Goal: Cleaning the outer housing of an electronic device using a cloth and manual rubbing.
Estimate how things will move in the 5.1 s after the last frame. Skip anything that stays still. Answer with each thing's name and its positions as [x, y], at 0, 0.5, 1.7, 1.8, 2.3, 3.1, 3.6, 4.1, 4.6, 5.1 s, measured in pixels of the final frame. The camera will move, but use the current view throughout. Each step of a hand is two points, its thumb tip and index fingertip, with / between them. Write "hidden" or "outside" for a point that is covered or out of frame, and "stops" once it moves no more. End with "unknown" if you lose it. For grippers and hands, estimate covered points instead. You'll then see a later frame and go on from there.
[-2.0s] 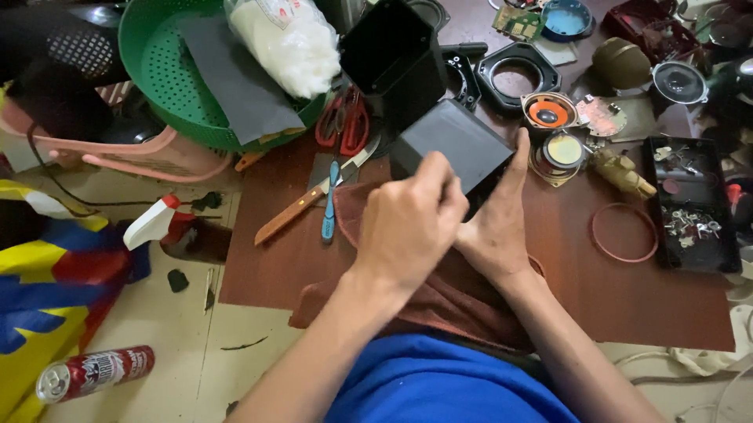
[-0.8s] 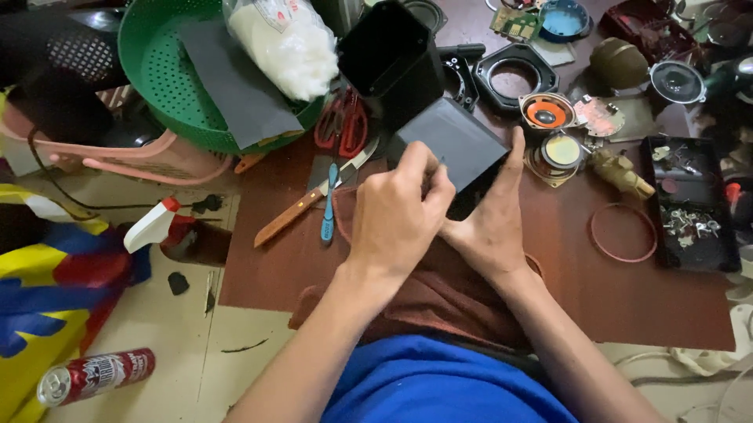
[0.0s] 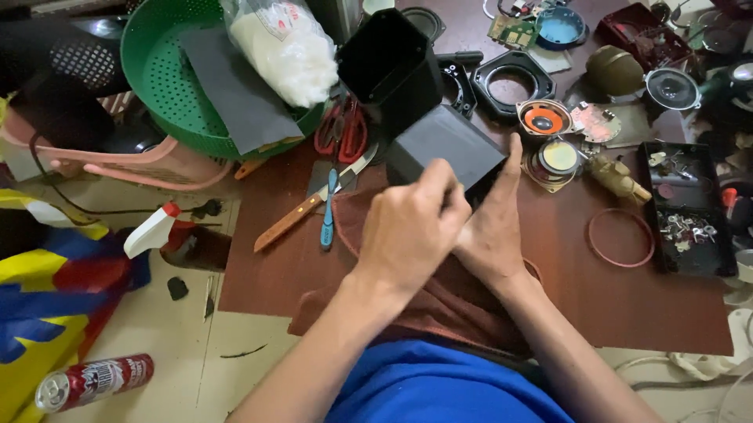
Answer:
small piece of sandpaper: [444, 170] [446, 171] [446, 168] [446, 169] [447, 172] [449, 171] [447, 170] [452, 174] [454, 178] [458, 178]
left hand: [459, 193]/[449, 196] [445, 181]/[437, 183] [447, 180]/[437, 180] [459, 188]/[447, 190] [447, 185]/[439, 186] [453, 184]/[446, 187] [449, 182]/[441, 185] [455, 186]/[445, 185] [457, 190]/[445, 188] [460, 192]/[450, 188]

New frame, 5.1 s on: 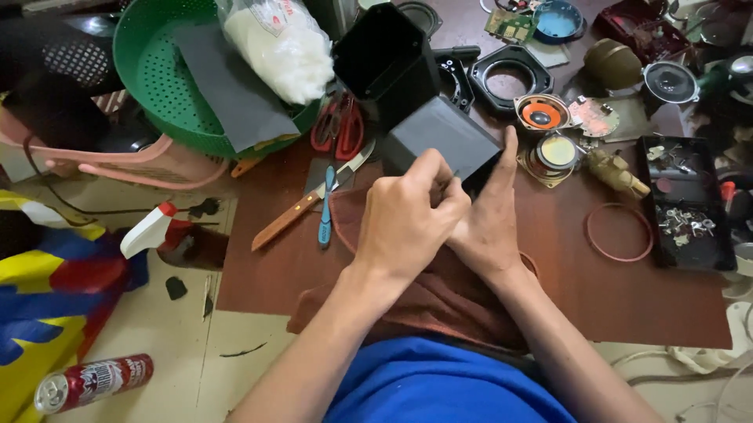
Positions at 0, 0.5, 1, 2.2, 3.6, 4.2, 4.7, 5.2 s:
black speaker housing with round opening: [447, 147] [448, 148] [450, 150] [452, 150] [451, 162] [451, 163] [454, 165] [457, 150]
small piece of sandpaper: [455, 174] [449, 170] [443, 166] [433, 157] [389, 132] [394, 137] [409, 148] [391, 150]
left hand: [457, 189]/[448, 184] [460, 193]/[450, 192] [445, 179]/[433, 179] [435, 170]/[424, 173] [390, 141]/[386, 149] [394, 147]/[389, 154] [408, 157]/[401, 159] [387, 158]/[393, 167]
right hand: [436, 208]/[513, 135] [437, 210]/[515, 135] [423, 216]/[512, 131] [416, 213]/[517, 125] [425, 224]/[511, 124] [426, 223]/[511, 125] [427, 223]/[512, 125] [486, 208]/[490, 138]

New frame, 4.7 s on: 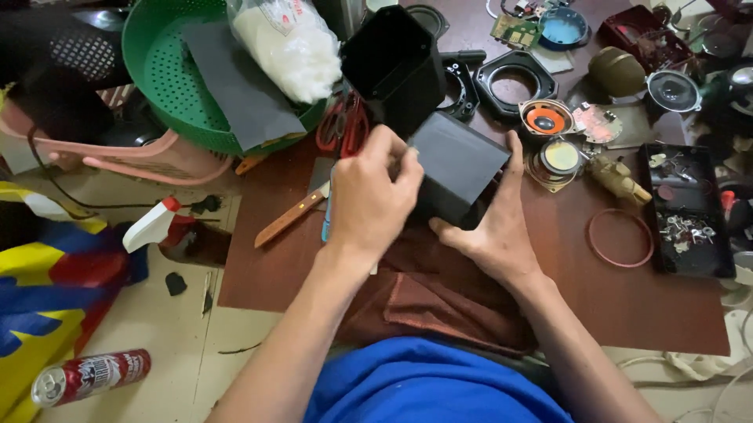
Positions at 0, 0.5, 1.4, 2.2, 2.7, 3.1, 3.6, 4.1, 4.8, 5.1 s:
black speaker housing with round opening: [456, 167] [459, 152] [456, 146] [457, 143] [458, 143] [457, 148] [458, 147] [462, 142] [456, 159] [457, 161]
small piece of sandpaper: [413, 149] [395, 151] [428, 155] [432, 154] [443, 158] [406, 137] [417, 148] [391, 157] stops
left hand: [412, 158]/[405, 160] [391, 159]/[396, 167] [431, 165]/[422, 166] [436, 163]/[425, 164] [443, 169]/[434, 170] [402, 143]/[395, 146] [417, 156]/[409, 157] [394, 167]/[394, 176] [388, 170]/[397, 168] [391, 170]/[401, 167]
right hand: [429, 224]/[514, 129] [487, 210]/[492, 141] [425, 200]/[523, 118] [426, 196]/[526, 117] [425, 192]/[523, 120] [427, 200]/[519, 121] [430, 204]/[515, 115] [495, 142]/[513, 142] [447, 199]/[499, 135] [458, 182]/[492, 127]

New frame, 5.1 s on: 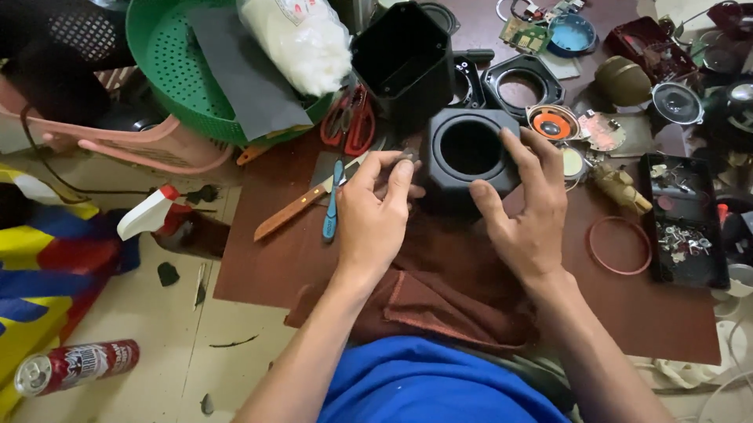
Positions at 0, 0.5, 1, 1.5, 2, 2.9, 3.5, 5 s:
black speaker housing with round opening: [469, 159] [470, 145] [475, 140] [473, 145] [473, 149] [457, 158] [474, 150] [470, 156]
small piece of sandpaper: [408, 156] [411, 157] [420, 146] [430, 148] [425, 139] [399, 165] [432, 168] hidden
left hand: [404, 165]/[413, 163] [409, 168]/[416, 162] [418, 155]/[423, 150] [431, 154]/[430, 159] [421, 144]/[418, 153] [402, 177]/[407, 186] [431, 179]/[427, 184] [399, 187]/[403, 199]
right hand: [470, 180]/[506, 126] [468, 174]/[509, 123] [441, 191]/[544, 112] [437, 189]/[530, 120] [433, 194]/[534, 122] [424, 193]/[501, 144] [441, 188]/[540, 130] [436, 202]/[534, 126]

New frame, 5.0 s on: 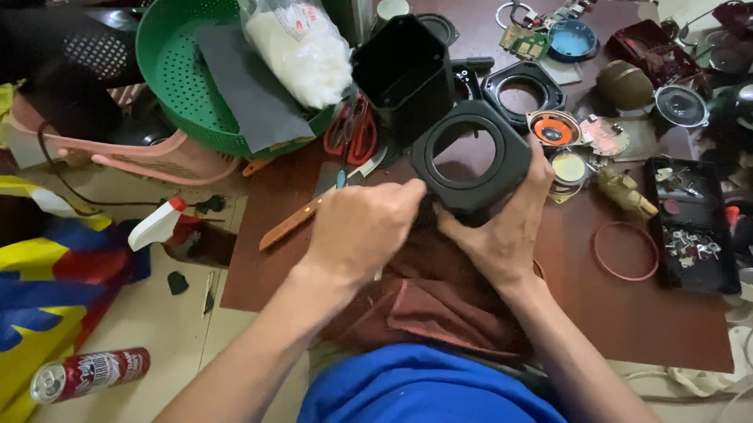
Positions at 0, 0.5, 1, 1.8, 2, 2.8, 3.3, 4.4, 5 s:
black speaker housing with round opening: [472, 161] [468, 156] [453, 170] [463, 166] [469, 159] [466, 152] [472, 157] [483, 168] [479, 162]
small piece of sandpaper: hidden [389, 147] [419, 126] [430, 125] [434, 123] [451, 115] [461, 110] [466, 128] [448, 130]
left hand: [401, 192]/[405, 204] [384, 157]/[381, 152] [416, 130]/[416, 126] [430, 127]/[425, 129] [428, 142]/[418, 141] [433, 115]/[431, 116] [455, 112]/[454, 113] [457, 130]/[453, 132] [443, 135]/[443, 132]
right hand: [439, 206]/[535, 130] [443, 206]/[528, 132] [434, 220]/[495, 124] [468, 221]/[499, 124] [480, 201]/[550, 115] [421, 185]/[517, 115] [433, 196]/[515, 119] [440, 198]/[527, 133] [441, 199]/[515, 120]

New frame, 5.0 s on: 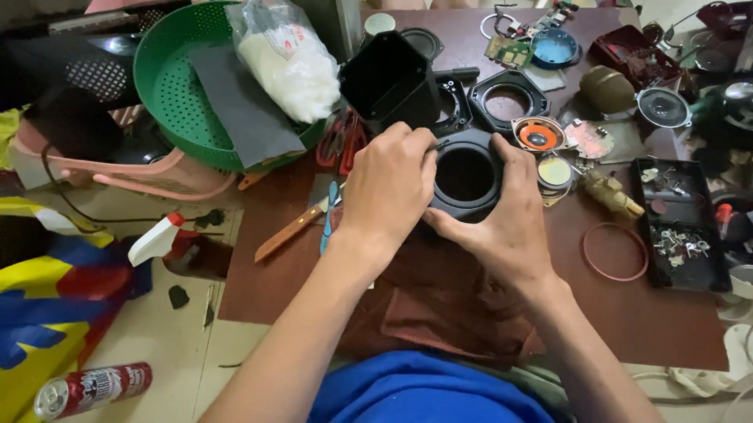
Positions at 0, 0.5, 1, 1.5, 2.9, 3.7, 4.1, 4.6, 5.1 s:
black speaker housing with round opening: [465, 176] [464, 183] [458, 184] [460, 180] [458, 171] [458, 177] [455, 180] [449, 175] [446, 175]
small piece of sandpaper: [434, 147] [434, 153] [430, 155] [425, 156] [428, 141] [434, 142] [429, 147] [417, 143] [413, 172]
left hand: [429, 152]/[429, 149] [426, 160]/[426, 155] [420, 163]/[417, 164] [421, 162]/[420, 159] [420, 149]/[422, 146] [427, 150]/[427, 149] [421, 155]/[420, 152] [410, 152]/[409, 150] [413, 178]/[404, 181]
right hand: [431, 213]/[498, 136] [438, 225]/[489, 143] [433, 224]/[481, 141] [437, 228]/[482, 136] [434, 214]/[485, 129] [436, 220]/[485, 135] [434, 226]/[477, 136] [426, 218]/[475, 131] [417, 208]/[492, 147]

